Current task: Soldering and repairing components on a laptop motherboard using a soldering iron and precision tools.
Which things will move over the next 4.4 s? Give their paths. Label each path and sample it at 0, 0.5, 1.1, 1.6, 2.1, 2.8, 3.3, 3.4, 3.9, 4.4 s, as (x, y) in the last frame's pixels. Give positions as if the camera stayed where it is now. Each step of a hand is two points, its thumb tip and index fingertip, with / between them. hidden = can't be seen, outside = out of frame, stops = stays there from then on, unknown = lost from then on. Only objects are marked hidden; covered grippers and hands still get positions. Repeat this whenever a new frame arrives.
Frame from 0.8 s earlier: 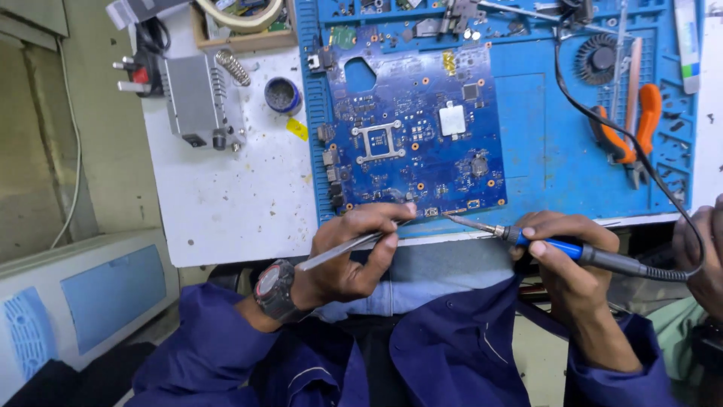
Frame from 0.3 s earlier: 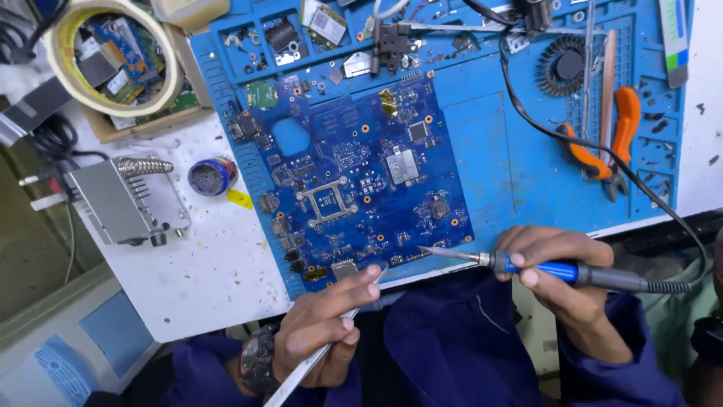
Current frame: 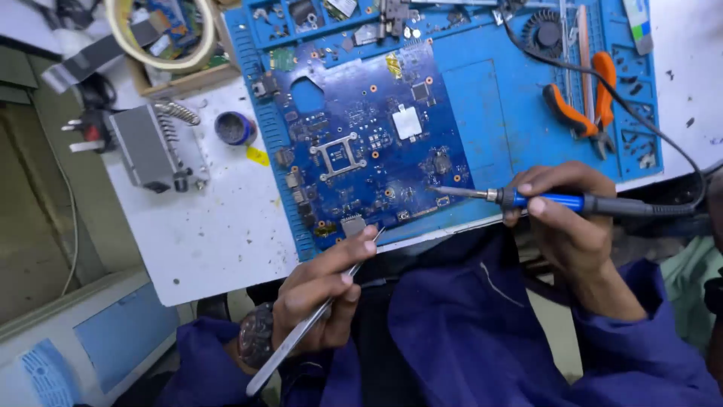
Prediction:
blue-handled soldering iron: (542, 201) (517, 241) (501, 240) stops
metal tweezers: (315, 312) (349, 293) (351, 280) (371, 290) (389, 297) stops
left hand: (350, 297)/(345, 284) (365, 278)/(373, 275) (360, 264)/(375, 257) (389, 270)/(394, 261) (400, 270)/(400, 271) (403, 280)/(385, 286) (401, 277)/(387, 284) stops
right hand: (529, 214)/(526, 200) (502, 240)/(502, 228) (488, 243)/(485, 230) stops

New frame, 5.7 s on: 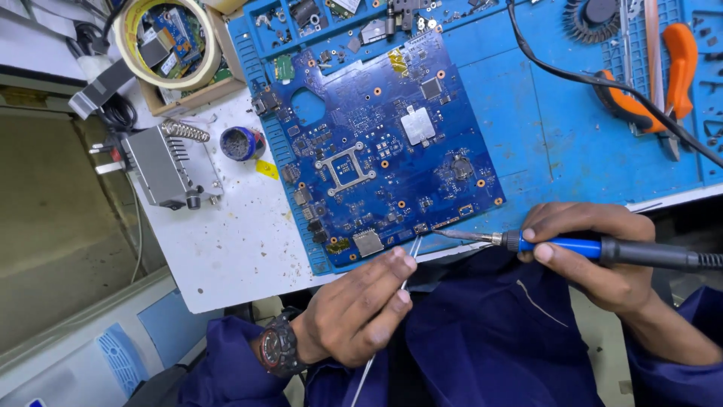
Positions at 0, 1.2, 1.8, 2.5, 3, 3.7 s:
blue-handled soldering iron: (561, 246) (550, 240) (554, 237) (548, 239) stops
metal tweezers: (385, 324) (337, 299) (320, 314) (349, 291) (302, 318) (345, 299)
left hand: (409, 306)/(404, 299) (378, 276)/(360, 281) (365, 297)/(346, 304) (350, 309)/(376, 305) (343, 331)/(341, 292) (361, 287)/(370, 281)
right hand: (536, 249)/(527, 236) (530, 240)/(524, 228) (527, 241)/(525, 227) (519, 240)/(519, 228) stops

